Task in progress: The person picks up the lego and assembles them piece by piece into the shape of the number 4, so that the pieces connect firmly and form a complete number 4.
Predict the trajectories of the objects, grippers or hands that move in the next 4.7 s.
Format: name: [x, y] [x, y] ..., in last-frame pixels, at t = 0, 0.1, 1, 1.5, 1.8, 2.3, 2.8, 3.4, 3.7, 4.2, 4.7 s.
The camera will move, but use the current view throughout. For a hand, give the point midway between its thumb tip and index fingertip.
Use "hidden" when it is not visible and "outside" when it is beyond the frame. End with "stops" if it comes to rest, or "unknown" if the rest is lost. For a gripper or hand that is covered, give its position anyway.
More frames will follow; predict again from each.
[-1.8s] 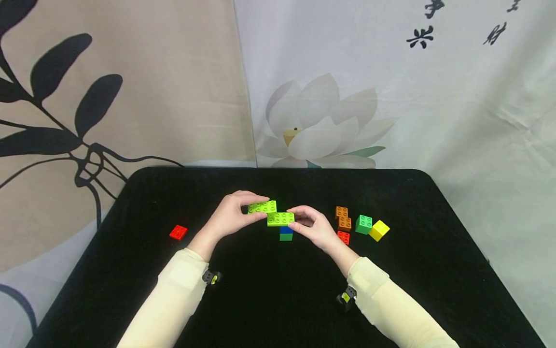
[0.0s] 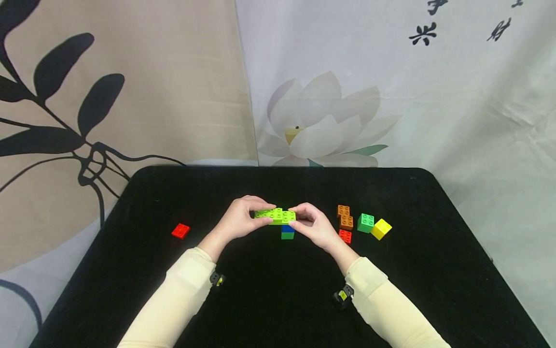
left hand: [268, 214] [269, 213] [268, 215] [269, 215] [268, 215] [269, 215] [255, 215] [217, 211] [194, 211] [178, 219] [177, 225]

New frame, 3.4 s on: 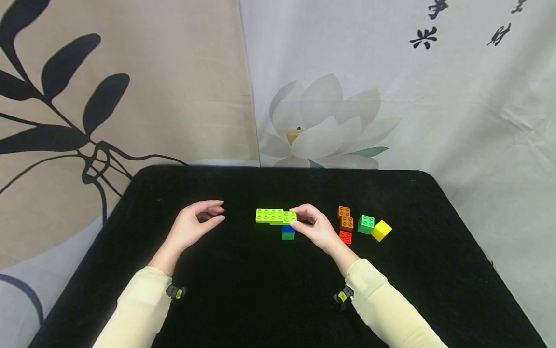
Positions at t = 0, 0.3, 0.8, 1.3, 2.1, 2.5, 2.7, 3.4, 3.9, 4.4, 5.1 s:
small red square brick: [182, 230] [182, 230] [182, 230] [182, 230] [182, 230] [183, 232] [183, 232] [191, 229] [221, 228] [249, 223] [266, 224]
left hand: [218, 211] [196, 210] [180, 217] [179, 224] [178, 229] [179, 230] [179, 232] [187, 231] [216, 229] [244, 225] [258, 219]

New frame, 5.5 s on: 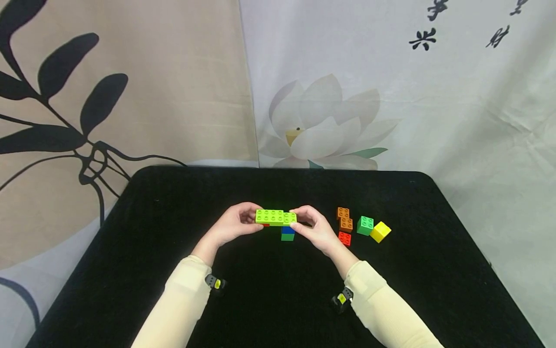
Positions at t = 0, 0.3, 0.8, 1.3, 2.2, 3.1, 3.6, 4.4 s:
right hand: [287, 218] [287, 218] [286, 219] [287, 219] [287, 218] [314, 229] [335, 234] [338, 237]

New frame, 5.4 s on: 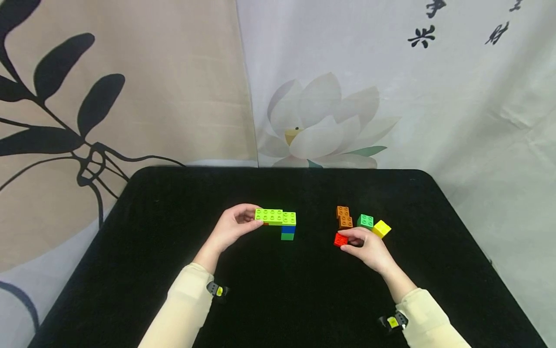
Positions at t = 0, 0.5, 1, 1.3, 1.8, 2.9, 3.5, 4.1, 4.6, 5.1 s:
small red square brick: [341, 241] [323, 237] [309, 230] [301, 224] [294, 218] stops
right hand: [335, 240] [317, 237] [303, 230] [296, 224] [288, 217] stops

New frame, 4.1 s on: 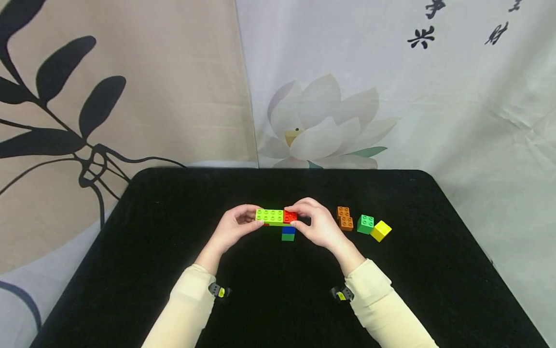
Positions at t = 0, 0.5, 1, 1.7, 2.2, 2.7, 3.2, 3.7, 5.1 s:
right hand: [283, 216] [283, 216] [284, 217] [286, 217] [311, 217] [349, 222] [376, 224] [379, 224] [377, 230]

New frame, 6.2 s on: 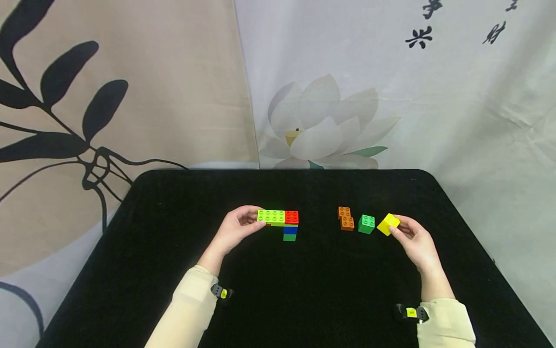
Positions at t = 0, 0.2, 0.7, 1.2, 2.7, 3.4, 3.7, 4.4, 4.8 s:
yellow square brick: [388, 224] [388, 221] [365, 218] [328, 212] [291, 210] stops
right hand: [386, 222] [385, 219] [364, 215] [326, 210] [287, 207] stops

